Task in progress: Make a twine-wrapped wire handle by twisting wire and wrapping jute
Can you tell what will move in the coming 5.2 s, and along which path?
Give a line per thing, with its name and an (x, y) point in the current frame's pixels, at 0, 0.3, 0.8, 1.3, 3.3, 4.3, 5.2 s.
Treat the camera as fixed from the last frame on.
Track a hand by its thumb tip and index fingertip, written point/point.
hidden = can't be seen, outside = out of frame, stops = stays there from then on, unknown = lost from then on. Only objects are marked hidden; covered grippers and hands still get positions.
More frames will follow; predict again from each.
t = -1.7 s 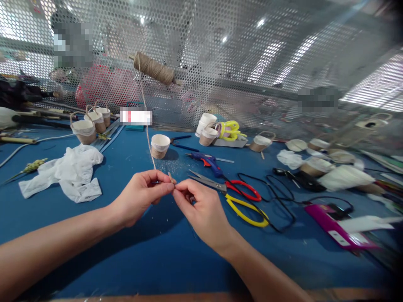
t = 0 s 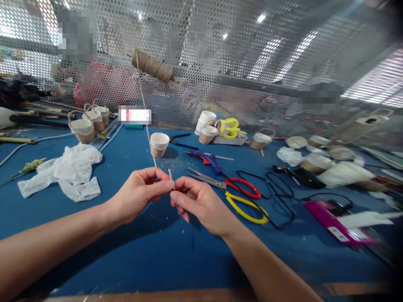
twisted metal wire: (177, 200) (178, 198) (176, 194) (175, 193) (176, 268) (174, 226) (179, 214)
jute twine strand: (151, 149) (150, 149) (151, 149) (147, 149) (150, 165) (150, 158) (149, 154)
left hand: (176, 182)/(167, 185) (176, 181)/(169, 184) (176, 182)/(168, 186) (175, 181)/(167, 186) (195, 240)/(181, 236) (182, 203)/(171, 205) (176, 186)/(166, 190)

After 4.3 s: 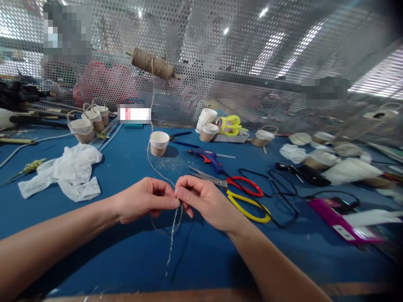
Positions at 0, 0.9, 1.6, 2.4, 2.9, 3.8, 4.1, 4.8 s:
twisted metal wire: (174, 226) (179, 214) (180, 215) (176, 195) (180, 199) (176, 196) (174, 193) (171, 190)
jute twine strand: (149, 158) (148, 153) (147, 154) (148, 152) (145, 147) (147, 152) stops
left hand: (182, 203)/(171, 205) (175, 185)/(166, 189) (173, 186)/(165, 190) (175, 181)/(166, 186) (173, 170)/(165, 175) (167, 180)/(163, 183) stops
right hand: (175, 189)/(177, 197) (170, 194)/(175, 199) (170, 196)/(174, 202) (170, 192)/(172, 196) (170, 180)/(174, 182) (167, 186)/(172, 189) (169, 186)/(171, 190) (166, 189)/(172, 194)

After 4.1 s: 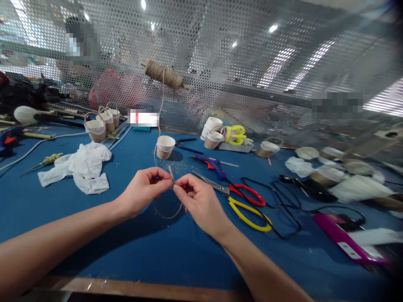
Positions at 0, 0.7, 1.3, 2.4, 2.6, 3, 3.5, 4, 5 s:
twisted metal wire: (178, 192) (176, 190) (176, 188) (180, 201) (177, 192) (180, 203) (181, 209) (177, 196) (176, 191)

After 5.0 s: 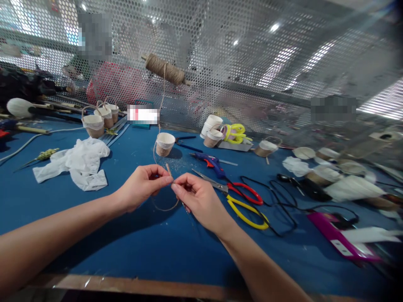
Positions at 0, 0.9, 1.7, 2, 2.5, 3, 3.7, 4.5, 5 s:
twisted metal wire: (176, 189) (176, 190) (176, 201) (176, 193) (175, 189) (176, 190) (180, 204) (174, 191) (175, 194)

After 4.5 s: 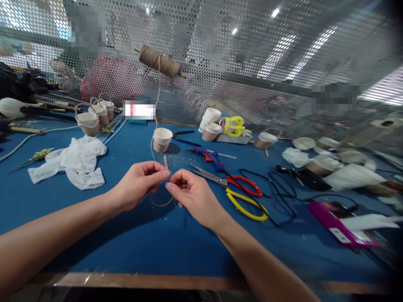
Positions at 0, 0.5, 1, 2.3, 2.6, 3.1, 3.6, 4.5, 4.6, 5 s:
twisted metal wire: (171, 186) (173, 190) (177, 196) (172, 189) (174, 192) (171, 183) (172, 187) (172, 188) (172, 193) (175, 192)

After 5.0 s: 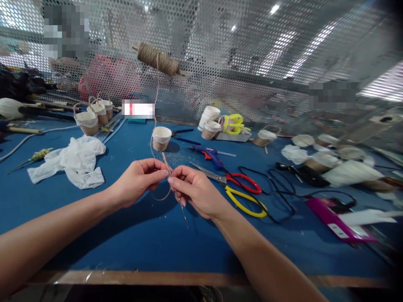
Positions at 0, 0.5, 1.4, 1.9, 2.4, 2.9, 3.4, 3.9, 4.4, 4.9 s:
twisted metal wire: (175, 190) (172, 181) (170, 181) (172, 185) (170, 181) (173, 188) (170, 180) (172, 190) stops

